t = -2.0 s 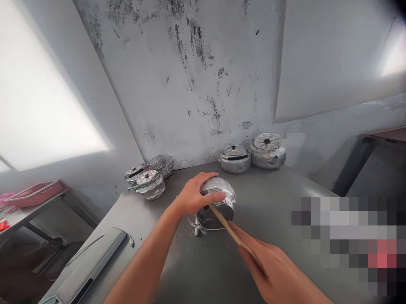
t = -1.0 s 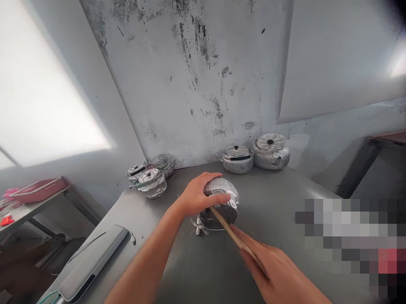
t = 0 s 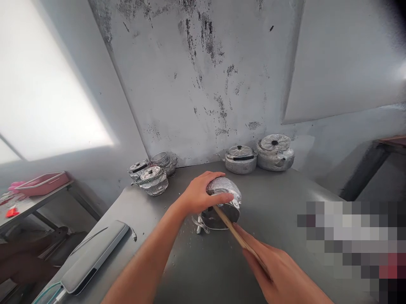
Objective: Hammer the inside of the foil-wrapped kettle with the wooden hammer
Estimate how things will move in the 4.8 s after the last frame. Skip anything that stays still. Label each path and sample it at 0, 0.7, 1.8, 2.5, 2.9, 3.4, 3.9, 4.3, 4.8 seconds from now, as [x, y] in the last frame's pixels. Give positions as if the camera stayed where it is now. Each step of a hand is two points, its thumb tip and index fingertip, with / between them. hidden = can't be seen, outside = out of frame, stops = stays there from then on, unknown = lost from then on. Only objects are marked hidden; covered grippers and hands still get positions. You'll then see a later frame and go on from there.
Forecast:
foil-wrapped kettle without lid: [219, 203] [220, 203] [220, 202] [219, 202] [205, 198] [198, 201] [194, 211] [199, 211] [196, 214]
wooden-handled hammer: [240, 241] [242, 240] [241, 240] [248, 234] [246, 224] [263, 213] [271, 225] [258, 211] [254, 209]
left hand: [233, 197]/[228, 176] [233, 197]/[228, 176] [231, 196]/[227, 176] [225, 194]/[224, 175] [206, 181]/[202, 169] [203, 217]/[185, 178] [198, 183]/[199, 177] [212, 191]/[205, 194] [215, 192]/[202, 198]
right hand: [245, 251]/[227, 223] [246, 250]/[226, 225] [248, 255]/[225, 227] [255, 247]/[240, 228] [258, 238]/[253, 234] [270, 221]/[286, 234] [257, 228]/[281, 234] [238, 214]/[267, 219] [233, 211]/[258, 216]

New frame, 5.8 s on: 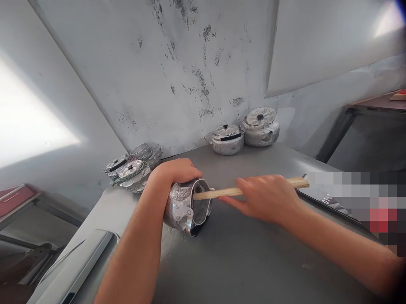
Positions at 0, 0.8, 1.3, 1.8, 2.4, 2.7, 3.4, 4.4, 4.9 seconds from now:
foil-wrapped kettle without lid: [187, 204] [187, 204] [187, 204] [189, 201] [187, 203] [189, 201] [190, 201] [188, 194] [179, 202]
left hand: [201, 178]/[192, 183] [195, 176]/[194, 182] [192, 176]/[192, 182] [200, 164]/[194, 175] [206, 176]/[199, 182] [215, 181]/[201, 184] [213, 181]/[197, 185] [208, 158]/[196, 168] [189, 187]/[178, 168]
right hand: [224, 193]/[249, 195] [221, 194]/[246, 197] [219, 195]/[244, 199] [222, 193]/[246, 198] [225, 193]/[248, 195] [226, 193]/[248, 195] [223, 196]/[246, 198] [225, 192]/[245, 198] [228, 192]/[254, 206]

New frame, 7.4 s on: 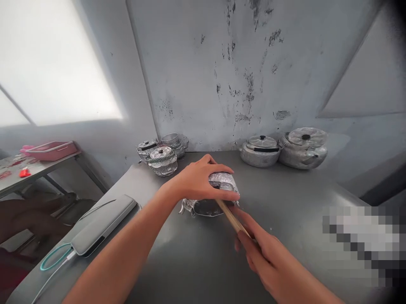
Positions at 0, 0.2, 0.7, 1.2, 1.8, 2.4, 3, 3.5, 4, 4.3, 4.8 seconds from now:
wooden-handled hammer: [240, 230] [237, 233] [233, 232] [224, 224] [227, 227] [227, 227] [226, 227] [224, 228] stops
left hand: [240, 198]/[235, 175] [239, 194]/[236, 177] [231, 197]/[231, 173] [219, 187]/[224, 169] [222, 191]/[227, 171] [224, 191]/[228, 172] [224, 192]/[229, 172] [224, 193]/[229, 172] [220, 192]/[226, 166] [222, 197]/[223, 168] [224, 198]/[223, 168]
right hand: [239, 232]/[228, 215] [238, 234]/[227, 217] [234, 235]/[222, 219] [228, 231]/[217, 215] [229, 234]/[221, 221] [227, 235]/[218, 221] stops

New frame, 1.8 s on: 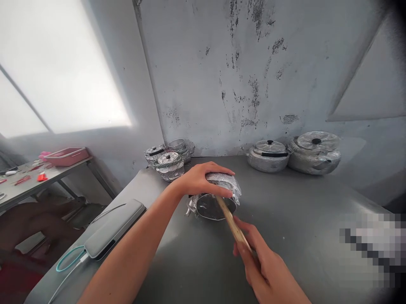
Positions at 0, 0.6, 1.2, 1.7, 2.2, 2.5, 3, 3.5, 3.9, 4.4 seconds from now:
left hand: [232, 196]/[236, 176] [233, 197]/[237, 177] [233, 197]/[237, 177] [234, 198]/[238, 177] [229, 197]/[234, 171] [232, 202]/[231, 173] [233, 203]/[231, 173] [235, 186]/[231, 170] [231, 184]/[230, 170] [232, 184]/[230, 170]

